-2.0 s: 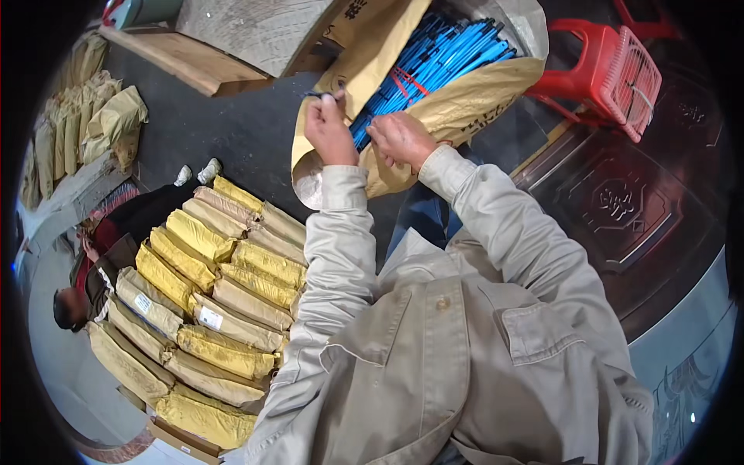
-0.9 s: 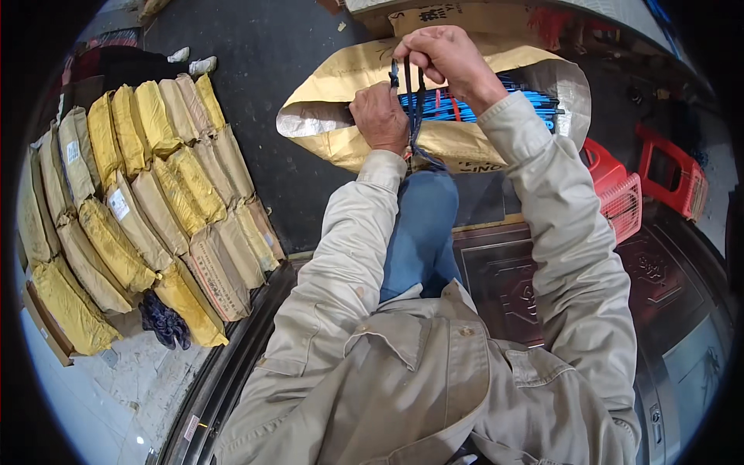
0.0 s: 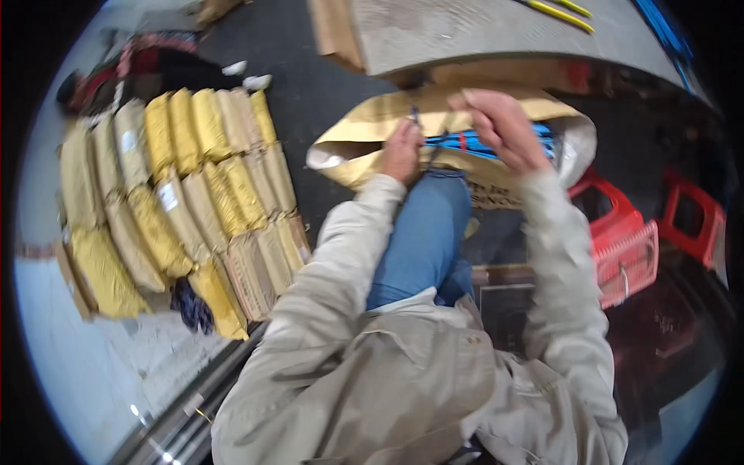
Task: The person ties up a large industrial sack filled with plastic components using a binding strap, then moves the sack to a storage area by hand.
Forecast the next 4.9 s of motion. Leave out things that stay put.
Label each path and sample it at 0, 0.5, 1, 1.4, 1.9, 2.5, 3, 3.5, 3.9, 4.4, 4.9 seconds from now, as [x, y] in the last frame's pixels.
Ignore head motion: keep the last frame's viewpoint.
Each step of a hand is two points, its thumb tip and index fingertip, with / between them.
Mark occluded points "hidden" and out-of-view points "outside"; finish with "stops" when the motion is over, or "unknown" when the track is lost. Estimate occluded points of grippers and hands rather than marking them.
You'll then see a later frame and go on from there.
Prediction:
large brown paper sack of blue rods: [451, 142] [452, 146] [459, 135] [459, 150] [456, 144] [437, 143] [454, 142] [460, 136] [470, 137] [478, 137] [466, 145]
dark blue binding strap: [442, 137] [479, 161] [476, 129] [438, 113] [444, 89] [433, 88] [427, 94] [419, 95] [422, 88] [396, 40] [394, 44]
left hand: [423, 131]/[422, 137] [428, 127]/[427, 136] [423, 125]/[423, 134] [439, 133]/[439, 140] [440, 143]/[439, 146] [439, 142]/[434, 149] [439, 143]/[442, 147] [432, 151]/[443, 150] [429, 158]/[438, 150] [428, 145]/[429, 144] [421, 127]/[424, 117]
right hand: [469, 100]/[459, 112] [541, 147]/[547, 146] [503, 123]/[497, 128] [450, 81]/[447, 80] unknown

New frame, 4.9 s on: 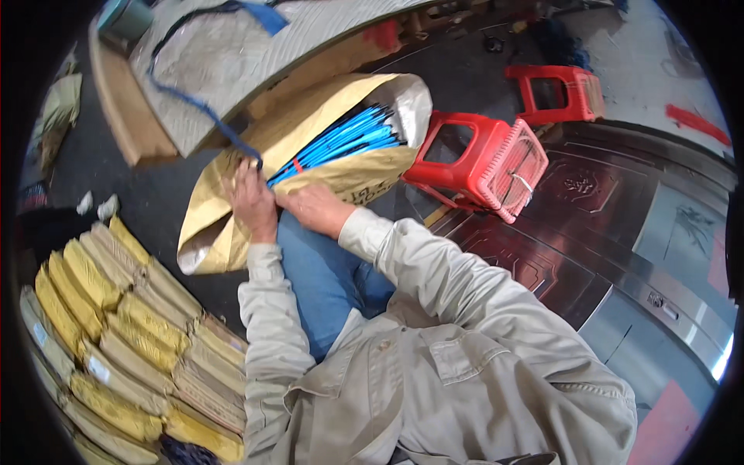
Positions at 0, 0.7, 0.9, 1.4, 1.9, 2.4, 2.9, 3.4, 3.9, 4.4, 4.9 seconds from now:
large brown paper sack of blue rods: [305, 165] [303, 165] [296, 159] [303, 177] [287, 171] [298, 176] [292, 168] stops
dark blue binding strap: [198, 107] [254, 124] [243, 119] [256, 147] [253, 132] [252, 135] [261, 116] [262, 115] [264, 121] [304, 175] [345, 180]
left hand: [257, 174]/[255, 163] [266, 167]/[261, 158] [259, 155]/[255, 148] [264, 175]/[261, 167] [247, 165]/[244, 159] [254, 168]/[252, 166] [239, 169]/[236, 165] [274, 174]/[273, 178] [271, 176]/[270, 193] [268, 178]/[267, 196] [261, 177]/[259, 182]
right hand: [292, 206]/[291, 204] [301, 209]/[300, 206] [294, 203]/[294, 197] [300, 227]/[304, 224] [290, 213]/[289, 209] [278, 207]/[283, 217] [281, 205]/[293, 214] [278, 173]/[282, 185] [279, 166]/[286, 163] [314, 172]/[301, 141] [263, 183]/[264, 182]

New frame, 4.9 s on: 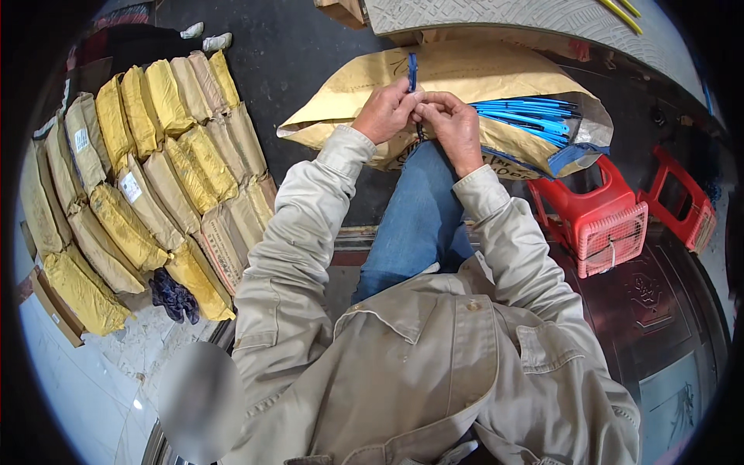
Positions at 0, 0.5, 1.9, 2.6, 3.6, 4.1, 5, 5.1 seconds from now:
dark blue binding strap: [500, 155] [505, 161] [509, 167] [522, 193] [437, 185] [437, 187] [518, 195] [515, 201]
yellow-handled cutting pliers: [618, 12] [618, 12] [618, 12] [618, 12] [462, 168] [453, 163] hidden hidden
left hand: [420, 98]/[414, 100] [413, 108]/[413, 93] [393, 109]/[392, 106] [427, 142]/[425, 145] [424, 147]/[431, 155] [424, 149]/[428, 158] [469, 223]/[472, 221] [483, 246]/[488, 243]
right hand: [421, 105]/[421, 105] [427, 105]/[430, 107] [436, 114]/[441, 111] [439, 199]/[445, 192] [457, 180]/[448, 169] [451, 166]/[436, 161] outside outside

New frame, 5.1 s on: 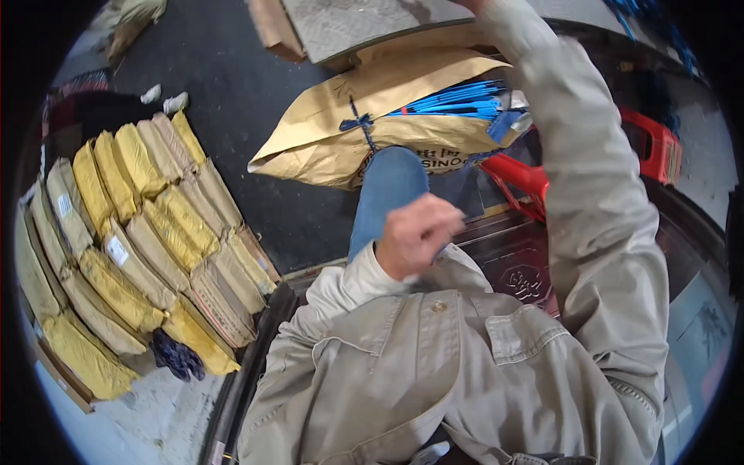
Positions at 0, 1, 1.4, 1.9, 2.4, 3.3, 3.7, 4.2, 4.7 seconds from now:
large brown paper sack of blue rods: [393, 116] [431, 118] [435, 111] [418, 106] [422, 104] [424, 103] [428, 106] [436, 112] [445, 118]
dark blue binding strap: [471, 172] [590, 228] [525, 243] [465, 164] [460, 170] [462, 158] [464, 160] [463, 165] [473, 189]
left hand: [452, 219]/[456, 216] [478, 141]/[482, 125] [470, 121]/[478, 112] [447, 167]/[450, 146] [454, 162]/[457, 151] [459, 153]/[450, 136] [460, 154]/[451, 139] [465, 157]/[462, 144] [468, 154]/[458, 154]
right hand: outside [612, 363]/[611, 366] [497, 212]/[498, 210] [462, 152]/[464, 151] [458, 154]/[461, 156] [459, 162]/[462, 161] [462, 166]/[464, 165] [458, 174]/[463, 172] [452, 168]/[453, 162]

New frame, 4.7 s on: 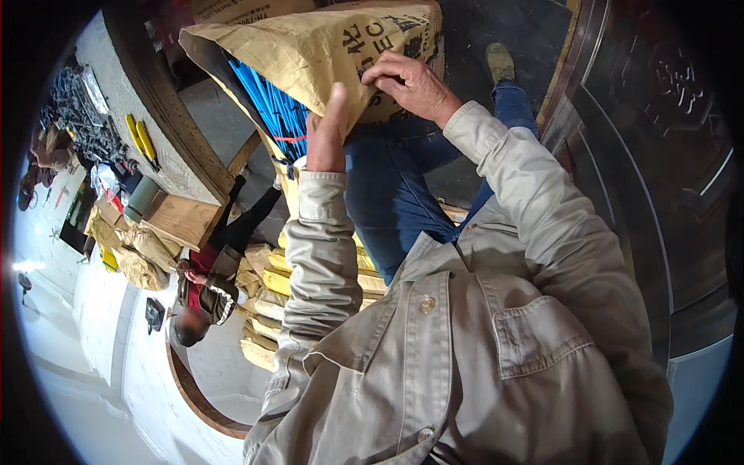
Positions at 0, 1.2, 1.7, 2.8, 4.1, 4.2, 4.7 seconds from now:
large brown paper sack of blue rods: [312, 72] [306, 77] [307, 75] [265, 130] [290, 114] stops
dark blue binding strap: [432, 56] [389, 80] [393, 84] [252, 107] [287, 61] [291, 58] hidden
left hand: [327, 89]/[345, 81] [356, 89]/[350, 82] [359, 90]/[352, 82] [271, 119]/[253, 119] [249, 93]/[242, 89] stops
right hand: [378, 82]/[367, 80] [379, 86]/[365, 79] [380, 88]/[371, 80] [247, 100]/[239, 96] [258, 57]/[256, 53] [261, 53]/[258, 47] [268, 56]/[257, 48]

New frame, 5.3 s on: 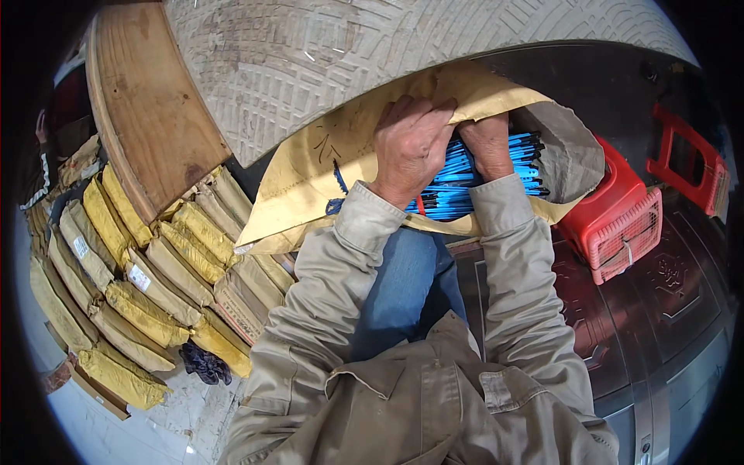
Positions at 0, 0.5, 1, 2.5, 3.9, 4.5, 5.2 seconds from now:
large brown paper sack of blue rods: [418, 160] [414, 165] [421, 157] [429, 169] [435, 164] [423, 180] [470, 115]
dark blue binding strap: hidden hidden hidden [467, 165] [463, 143] [483, 197] [508, 176]
left hand: [449, 121]/[450, 110] [449, 128]/[452, 116] [431, 86]/[431, 80] [435, 77]/[430, 80] [460, 120]/[455, 130] [465, 152]/[462, 149] [489, 132]/[487, 130]
right hand: [449, 105]/[454, 87] [450, 105]/[457, 87] [445, 94]/[453, 80] [498, 127]/[500, 117] [466, 160]/[475, 161] [473, 143]/[480, 141] [525, 134]/[515, 119]

